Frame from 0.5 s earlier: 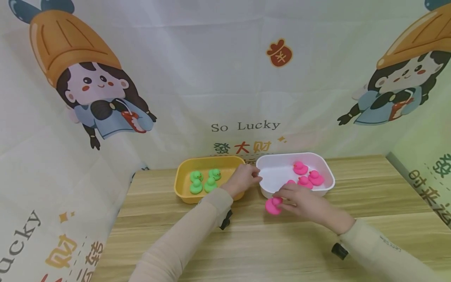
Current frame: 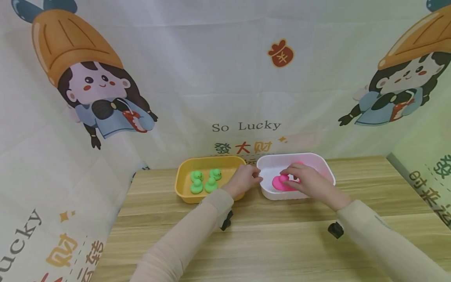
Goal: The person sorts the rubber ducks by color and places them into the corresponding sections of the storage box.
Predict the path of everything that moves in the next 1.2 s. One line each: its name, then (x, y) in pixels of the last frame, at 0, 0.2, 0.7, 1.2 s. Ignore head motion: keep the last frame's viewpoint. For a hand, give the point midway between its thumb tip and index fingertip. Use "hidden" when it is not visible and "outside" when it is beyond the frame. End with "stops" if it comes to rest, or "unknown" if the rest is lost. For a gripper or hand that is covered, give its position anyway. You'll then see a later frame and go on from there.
pink rubber duck: (280, 183) (279, 180) (272, 185) (271, 184)
right hand: (272, 177) (270, 174) (264, 178) (262, 179)

